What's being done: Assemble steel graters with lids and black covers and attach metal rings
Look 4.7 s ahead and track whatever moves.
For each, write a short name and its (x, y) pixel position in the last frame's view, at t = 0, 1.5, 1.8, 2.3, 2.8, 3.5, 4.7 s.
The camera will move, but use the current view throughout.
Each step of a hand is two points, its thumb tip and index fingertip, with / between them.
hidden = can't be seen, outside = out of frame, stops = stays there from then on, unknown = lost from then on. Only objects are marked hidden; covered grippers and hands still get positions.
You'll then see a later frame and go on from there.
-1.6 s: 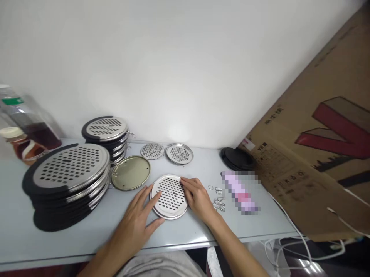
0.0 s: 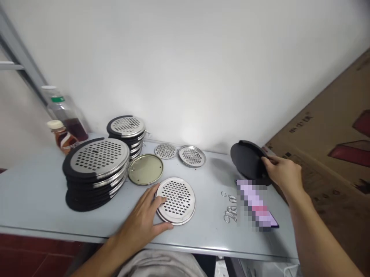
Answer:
round steel grater with perforated lid: (175, 200) (180, 194) (180, 194) (180, 194) hidden hidden hidden
black round cover: (249, 160) (188, 179) (189, 178) (190, 180) (184, 199) (182, 203) (183, 202)
left hand: (166, 222)/(165, 201) (174, 215)/(177, 192) (175, 214)/(177, 191) (170, 211)/(170, 181) (173, 215)/(178, 189) (175, 220)/(178, 194) (174, 222)/(180, 196)
right hand: (261, 157)/(263, 159) (194, 190)/(192, 184) (193, 194)/(193, 179) (187, 215)/(189, 193) (204, 194)/(198, 187) (198, 196)/(195, 187) (216, 199)/(209, 203)

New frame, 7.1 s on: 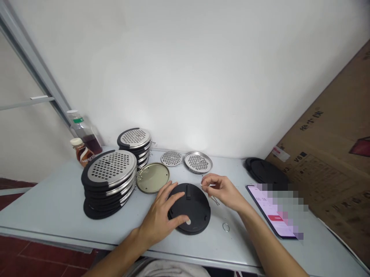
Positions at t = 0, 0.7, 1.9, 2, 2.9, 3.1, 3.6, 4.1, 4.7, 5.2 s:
small metal clip with ring: (203, 185) (185, 183) (190, 183) (187, 186) (187, 192) stops
left hand: (184, 216)/(184, 193) (185, 184)/(184, 183) (182, 189)/(182, 187) (182, 189)/(182, 184) (186, 196)/(189, 192) (186, 194)/(188, 191) (186, 199)/(186, 196) (187, 198)/(185, 196) (188, 197)/(186, 193) (183, 193)/(185, 190)
right hand: (203, 186)/(204, 188) (186, 187)/(182, 186) (196, 186)/(194, 184) (192, 189)/(189, 188) (190, 192)/(189, 193) (189, 193)/(188, 193) (189, 195)/(187, 200) (186, 197)/(186, 195) (187, 197)/(190, 196) (189, 195)/(190, 194)

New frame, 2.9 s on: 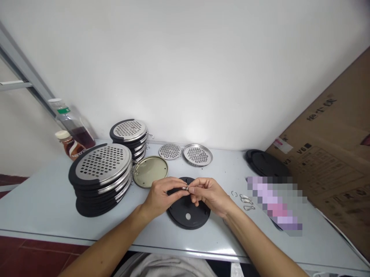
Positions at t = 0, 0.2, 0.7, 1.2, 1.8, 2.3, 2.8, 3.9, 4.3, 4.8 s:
left hand: (186, 192)/(189, 188) (185, 190)/(188, 188) (185, 195)/(186, 192) (187, 194)/(185, 192) (188, 193)/(185, 189) (183, 189)/(185, 186) (182, 189)/(184, 187) (179, 184)/(183, 183) (180, 183)/(184, 182) (183, 186)/(185, 183)
right hand: (190, 188)/(189, 189) (189, 189)/(188, 189) (189, 191)/(187, 197) (186, 194)/(186, 191) (188, 194)/(190, 193) (189, 192)/(190, 190) (188, 193)/(187, 191) (186, 189)/(178, 186) (186, 188)/(179, 189) (187, 189)/(187, 200)

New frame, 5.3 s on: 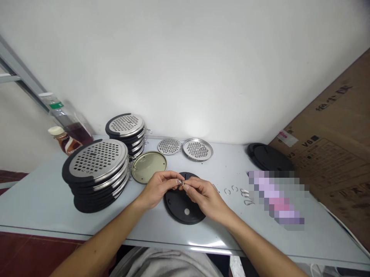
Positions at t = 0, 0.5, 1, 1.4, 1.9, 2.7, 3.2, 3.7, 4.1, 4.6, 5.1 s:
black round cover: (185, 201) (185, 201) (185, 201) (185, 201) (185, 201) (187, 198) (187, 199) (187, 199) (187, 199) (191, 198) (195, 198)
small metal clip with ring: (182, 182) (181, 182) (179, 180) (182, 179) (193, 172) (187, 172) (187, 173) (189, 174) (189, 174) (197, 171) (207, 175)
left hand: (180, 181)/(183, 180) (181, 180)/(184, 179) (177, 174)/(179, 172) (180, 180)/(182, 177) (192, 173)/(196, 169) (183, 172)/(188, 172) (186, 180)/(188, 173) (186, 180)/(190, 174) (186, 180)/(191, 172) (188, 239)/(196, 191) (173, 207)/(193, 196)
right hand: (185, 185)/(183, 196) (185, 185)/(182, 196) (184, 186)/(182, 196) (184, 183)/(180, 184) (195, 177)/(192, 172) (195, 175)/(186, 173) (193, 175)/(185, 174) (194, 175)/(187, 176) (196, 175)/(190, 175) (203, 171)/(198, 170) (208, 169)/(204, 166)

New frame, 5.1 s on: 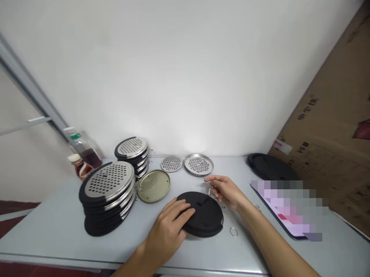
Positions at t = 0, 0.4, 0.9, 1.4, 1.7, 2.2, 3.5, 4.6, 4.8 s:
round steel grater with perforated lid: hidden (167, 159) (133, 140) (130, 141) stops
black round cover: (199, 213) (147, 147) (122, 139) (119, 140) (116, 143) stops
gold round metal tray: (154, 185) (154, 185) (154, 185) (154, 185) (158, 184) (155, 183) (195, 215) (191, 213) (191, 213)
thin perforated steel disc: (172, 164) (172, 164) (172, 164) (172, 164) (172, 164) (172, 164) (172, 164) (182, 171) (190, 195)
left hand: (179, 224)/(197, 210) (155, 146)/(153, 144) (124, 136)/(123, 143) (119, 136)/(115, 139) (167, 174)/(164, 172) (168, 187)/(166, 190) (186, 185)/(183, 179) (186, 184)/(179, 159) (190, 218)/(193, 183)
right hand: (210, 183)/(205, 180) (205, 179)/(203, 179) (201, 185)/(198, 185) (201, 185)/(198, 186) (202, 184)/(200, 186) (203, 185)/(200, 185) (203, 192)/(199, 189) (207, 186)/(202, 184) (204, 185)/(202, 188)

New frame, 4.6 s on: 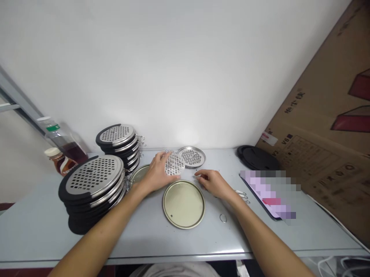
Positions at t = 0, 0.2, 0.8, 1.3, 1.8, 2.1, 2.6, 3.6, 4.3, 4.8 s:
thin perforated steel disc: (174, 163) (183, 187) (188, 201) (182, 203) (181, 202) (182, 201) (182, 203) (183, 203) hidden hidden
perforated steel lid: (191, 157) (191, 157) (191, 157) (191, 157) (191, 157) (191, 157) (191, 157) (206, 146) (191, 189) (189, 194)
left hand: (178, 176)/(171, 152) (182, 209)/(185, 175) (172, 219)/(178, 183) (173, 219)/(178, 188) (171, 215)/(177, 188) (175, 199)/(180, 184) (182, 222)/(184, 198) (175, 231)/(180, 181) (176, 221)/(173, 171) (175, 220)/(177, 180)
right hand: (199, 177)/(194, 176) (197, 176)/(194, 179) (195, 185)/(193, 185) (195, 187)/(192, 186) (194, 187)/(191, 183) (197, 178)/(195, 177) (208, 165)/(207, 166) (218, 152)/(218, 151) (201, 173)/(200, 174) (200, 177)/(198, 181)

